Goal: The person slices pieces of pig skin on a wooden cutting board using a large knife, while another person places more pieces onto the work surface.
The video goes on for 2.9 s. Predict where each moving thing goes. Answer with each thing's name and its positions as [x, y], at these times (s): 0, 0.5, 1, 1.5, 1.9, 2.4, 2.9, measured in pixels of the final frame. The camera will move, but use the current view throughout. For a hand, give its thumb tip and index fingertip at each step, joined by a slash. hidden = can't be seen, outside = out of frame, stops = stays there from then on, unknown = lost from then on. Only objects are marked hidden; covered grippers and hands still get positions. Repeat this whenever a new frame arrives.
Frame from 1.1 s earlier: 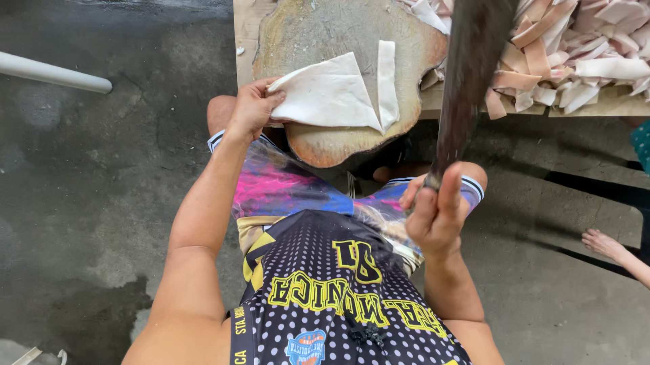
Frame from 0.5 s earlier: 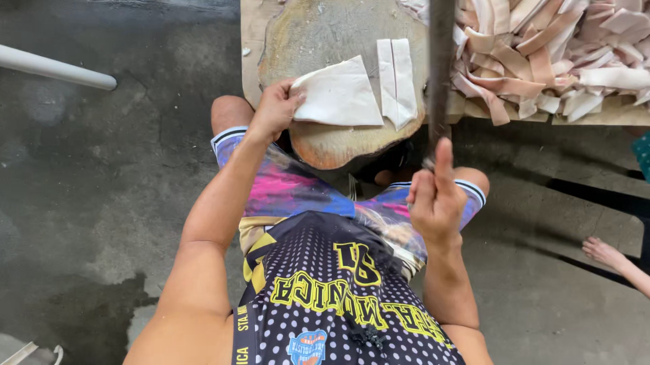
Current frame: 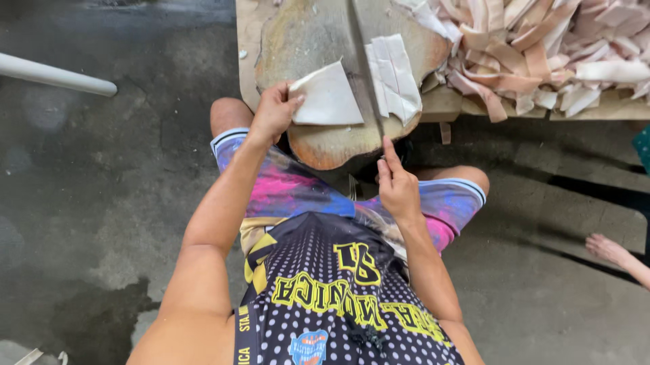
large knife: [366, 71] [340, 82] [447, 90] [367, 77] [350, 84] [447, 89] [492, 107]
white sheet of pig skin: [328, 98] [326, 97] [343, 95] [335, 100] [341, 100] hidden hidden
bunch of cut pig skin strips: [394, 78] [394, 78] [394, 78] [394, 78] [394, 78] [418, 71] [413, 80]
left hand: [306, 97]/[308, 90] [298, 96]/[298, 93] [319, 96]/[321, 97] [320, 98]/[318, 99] [310, 104]/[306, 106] [367, 106]/[414, 92] [363, 97]/[389, 78]
right hand: [382, 163]/[389, 137] [362, 173]/[368, 148] [406, 186]/[428, 163] [385, 176]/[393, 145] [366, 180]/[374, 156] [417, 196]/[441, 172] [436, 203]/[460, 185]

